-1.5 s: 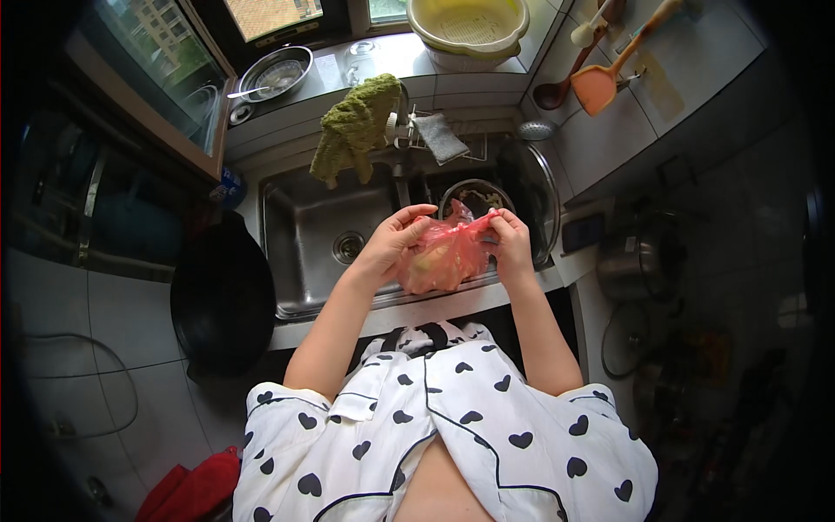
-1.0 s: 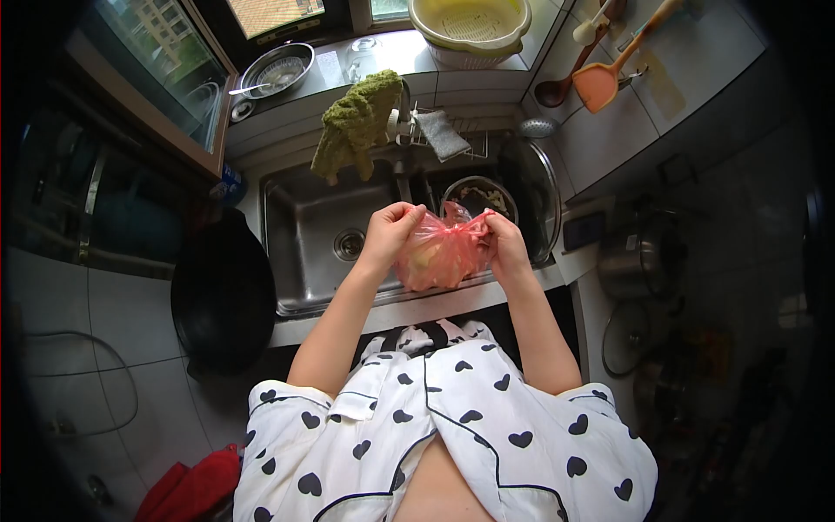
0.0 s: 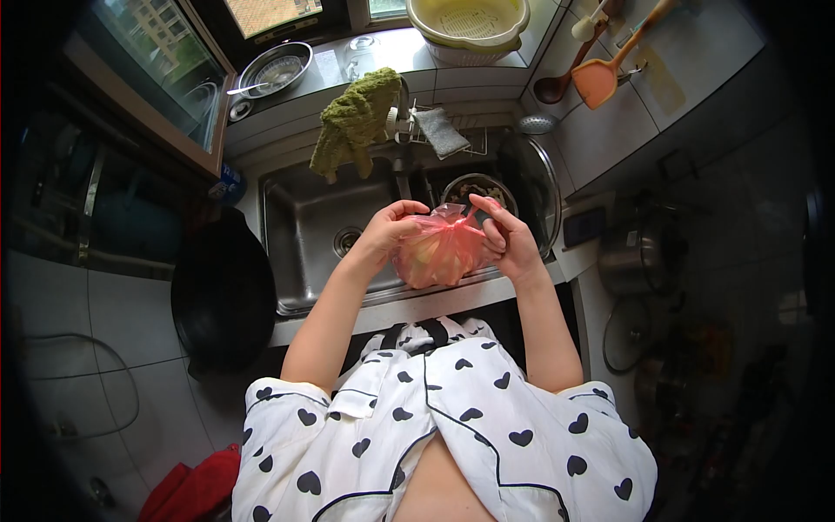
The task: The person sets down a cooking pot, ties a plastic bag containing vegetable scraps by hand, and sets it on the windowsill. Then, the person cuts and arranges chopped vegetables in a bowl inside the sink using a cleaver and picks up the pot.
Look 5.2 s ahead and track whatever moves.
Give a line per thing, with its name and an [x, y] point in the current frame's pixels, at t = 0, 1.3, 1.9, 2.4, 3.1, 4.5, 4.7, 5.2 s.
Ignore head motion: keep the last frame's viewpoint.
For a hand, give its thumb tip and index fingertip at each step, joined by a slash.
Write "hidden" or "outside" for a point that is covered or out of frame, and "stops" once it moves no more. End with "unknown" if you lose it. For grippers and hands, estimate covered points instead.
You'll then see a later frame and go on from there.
left hand: [421, 224]/[426, 209] [376, 216]/[371, 223] [363, 192]/[393, 198] [471, 237]/[477, 231] [441, 196]/[443, 186] [440, 249]/[442, 256] [432, 239]/[436, 237] [448, 241]/[448, 236]
right hand: [495, 209]/[473, 200] [525, 224]/[513, 222] [523, 213]/[509, 215] [482, 209]/[476, 210] [455, 227]/[448, 234] [457, 236]/[453, 234] [455, 245]/[455, 239] [458, 238]/[460, 234]

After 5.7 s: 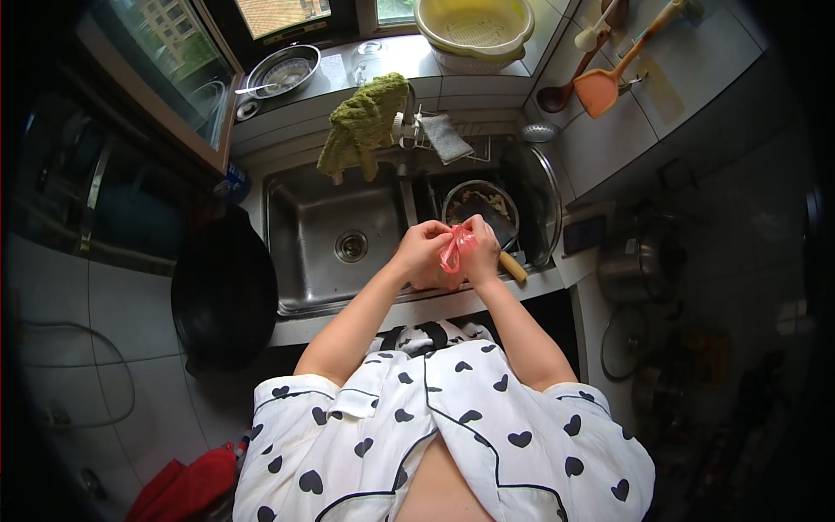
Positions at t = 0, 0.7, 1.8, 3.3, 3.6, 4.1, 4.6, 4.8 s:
left hand: [451, 235]/[452, 233] [451, 236]/[455, 233] [445, 226]/[442, 221] [449, 246]/[450, 227] [446, 248]/[448, 232] [441, 244]/[446, 241] [447, 249]/[446, 222] [447, 264]/[449, 230]
right hand: [458, 231]/[467, 229] [459, 234]/[464, 236] [463, 225]/[456, 227] [485, 229]/[477, 232] [480, 231]/[473, 235] [449, 250]/[450, 235] [453, 253]/[454, 243] [461, 255]/[458, 243]

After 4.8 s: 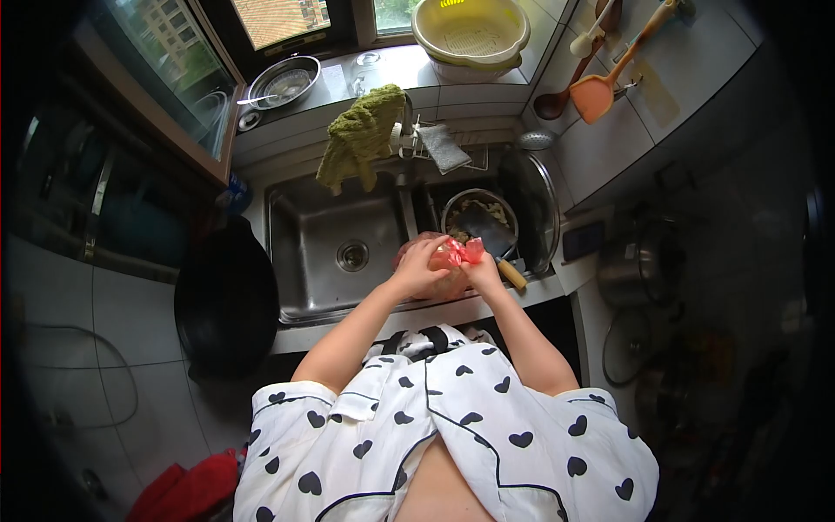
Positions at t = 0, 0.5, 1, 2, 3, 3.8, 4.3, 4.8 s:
pink plastic bag: [447, 270] [445, 271] [447, 272] [448, 251] [470, 209] [479, 121] [443, 73] [415, 65]
left hand: [445, 272]/[447, 238] [444, 262]/[445, 253] [438, 254]/[442, 249] [458, 247]/[466, 239] [484, 188]/[495, 173] [475, 68]/[490, 60] [429, 21]/[442, 14] [402, 15]/[409, 11]
right hand: [460, 264]/[456, 252] [459, 267]/[454, 251] [457, 265]/[451, 248] [445, 263]/[457, 224] [466, 201]/[486, 170] [464, 95]/[490, 73] [428, 54]/[461, 31] [399, 35]/[425, 33]

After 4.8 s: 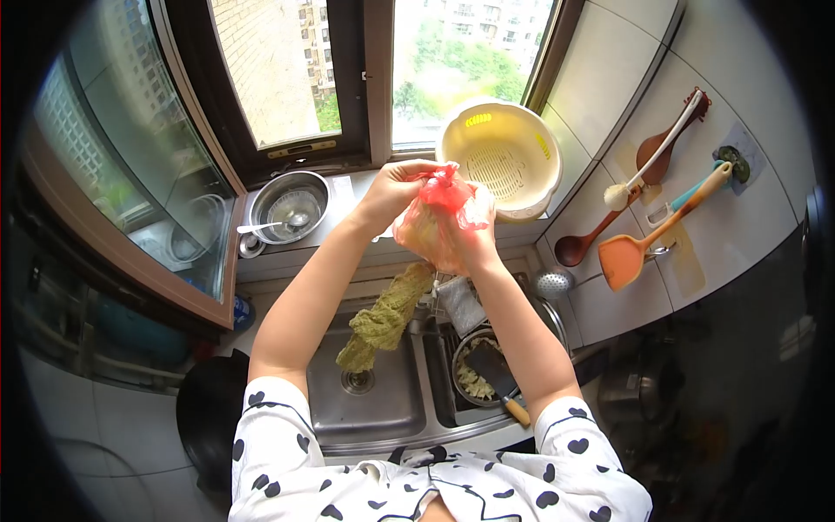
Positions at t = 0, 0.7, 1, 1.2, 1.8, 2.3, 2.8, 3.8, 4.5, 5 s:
pink plastic bag: [441, 219] [420, 211] [410, 204] [408, 199] [412, 197] [410, 198] [418, 219] stops
left hand: [439, 180]/[447, 171] [431, 168]/[434, 165] [397, 174]/[388, 155] [401, 195]/[390, 170] [408, 204]/[393, 169] [393, 207]/[381, 176] [418, 280]/[431, 249] [471, 394]/[470, 384] [470, 392]/[471, 393] [461, 390]/[463, 392]
right hand: [431, 198]/[458, 187] [418, 185]/[428, 168] [406, 177]/[425, 166] [410, 175]/[424, 168] [413, 189]/[417, 164] [424, 202]/[436, 188] [475, 274]/[468, 251] [498, 393]/[497, 384] [506, 402]/[512, 378] [514, 403]/[512, 382]

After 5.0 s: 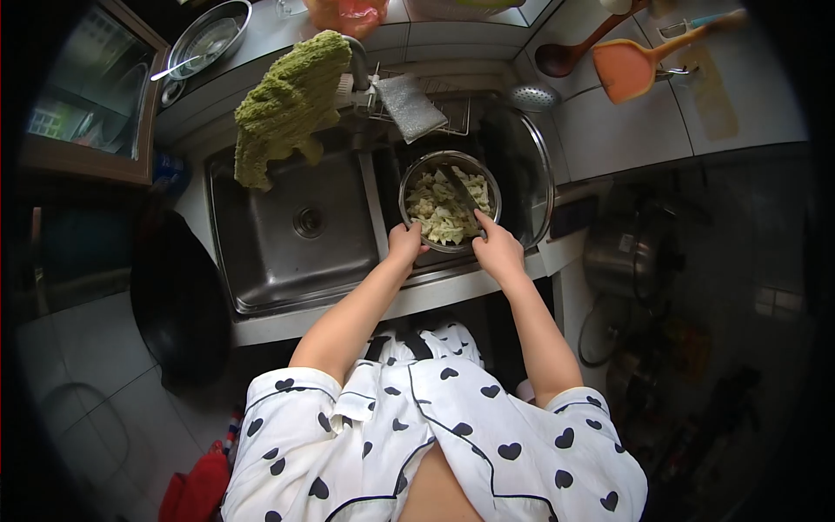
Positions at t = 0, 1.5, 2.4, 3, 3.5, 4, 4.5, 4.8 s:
steel bowl of chopped vegetables: [449, 201] [307, 231] [331, 231] [319, 233] [319, 233] [326, 232] [307, 224] [307, 232]
cleaver with wooden handle: [468, 204] [325, 228] [333, 229] [327, 233] [324, 238] [326, 238] [315, 237] [320, 241]
left hand: [418, 222]/[422, 225] [289, 252]/[295, 256] [305, 251]/[303, 248] [308, 245]/[306, 232] [306, 259]/[305, 246] [306, 257]/[308, 256] [291, 248]/[298, 250] [286, 259]/[294, 261]
right hand: [482, 239]/[480, 212] [332, 247]/[336, 228] [339, 246]/[346, 231] [335, 250]/[338, 237] [336, 257]/[337, 241] [336, 259]/[339, 243] [328, 262]/[332, 243] [339, 270]/[338, 244]

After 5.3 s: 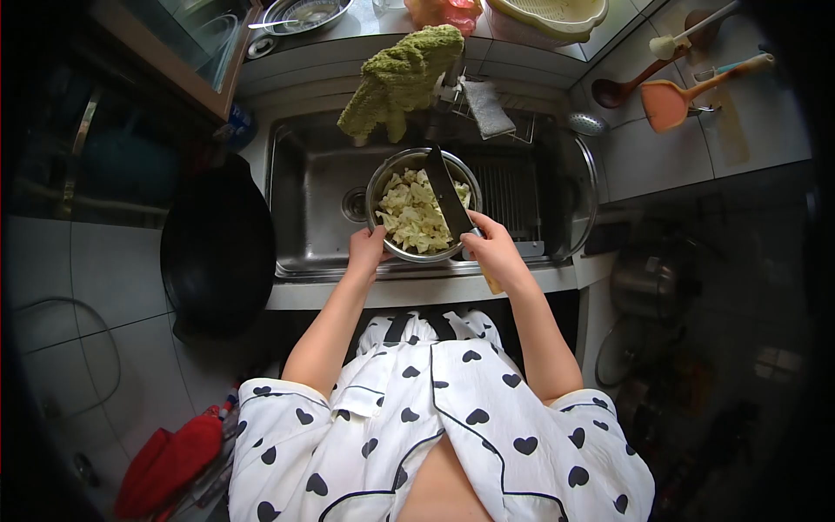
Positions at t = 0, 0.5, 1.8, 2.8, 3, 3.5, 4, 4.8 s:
steel bowl of chopped vegetables: [423, 205] [485, 209] [514, 194] stops
cleaver with wooden handle: [453, 206] [510, 207] [529, 203] [520, 207] stops
pale vegetable piece: hidden hidden hidden hidden [482, 205] [495, 201] stops
left hand: [384, 227]/[390, 232] [446, 222]/[449, 231] [479, 209]/[481, 197] [471, 212]/[469, 209] [480, 205]/[476, 205] [493, 203]/[490, 199] [501, 197]/[494, 197] [500, 194]/[498, 196]
right hand: [464, 236]/[460, 212] [519, 240]/[519, 219] [534, 230]/[533, 218] [526, 237]/[526, 224] [531, 236]/[530, 222] [534, 240]/[532, 224] [535, 242]/[534, 226] [539, 242]/[537, 230]

